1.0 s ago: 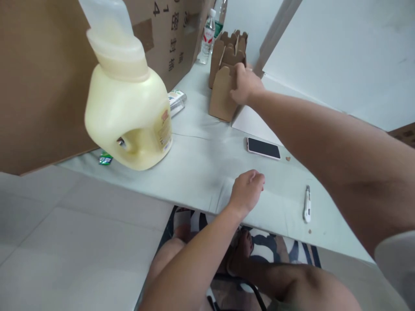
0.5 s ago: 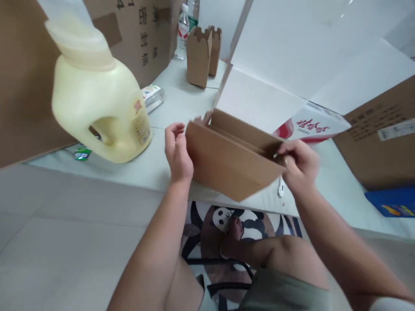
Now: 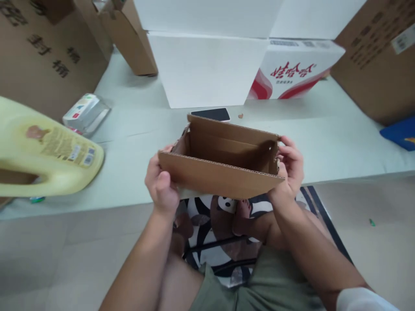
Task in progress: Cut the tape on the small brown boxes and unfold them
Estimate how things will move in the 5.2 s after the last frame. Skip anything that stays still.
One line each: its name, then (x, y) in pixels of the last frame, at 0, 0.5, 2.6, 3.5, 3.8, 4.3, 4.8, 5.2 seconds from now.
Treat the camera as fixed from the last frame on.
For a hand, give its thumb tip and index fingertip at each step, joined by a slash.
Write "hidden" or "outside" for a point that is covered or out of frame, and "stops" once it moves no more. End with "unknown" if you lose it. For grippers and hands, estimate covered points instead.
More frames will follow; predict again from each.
small brown cardboard box: (224, 160) (230, 146) (269, 131) (269, 146) (270, 145) (271, 147) (274, 142) (276, 139)
white utility knife: (268, 154) (268, 154) (268, 154) (268, 154) (270, 153) (275, 159) (322, 174) (302, 198)
left hand: (166, 172)/(174, 153) (179, 151)/(193, 151) unknown
right hand: (277, 164)/(276, 150) (279, 187)/(264, 151) (295, 169)/(293, 136) (295, 159)/(281, 151) (271, 169)/(272, 148) (279, 162)/(269, 158) (341, 194)/(328, 190) (317, 221)/(320, 230)

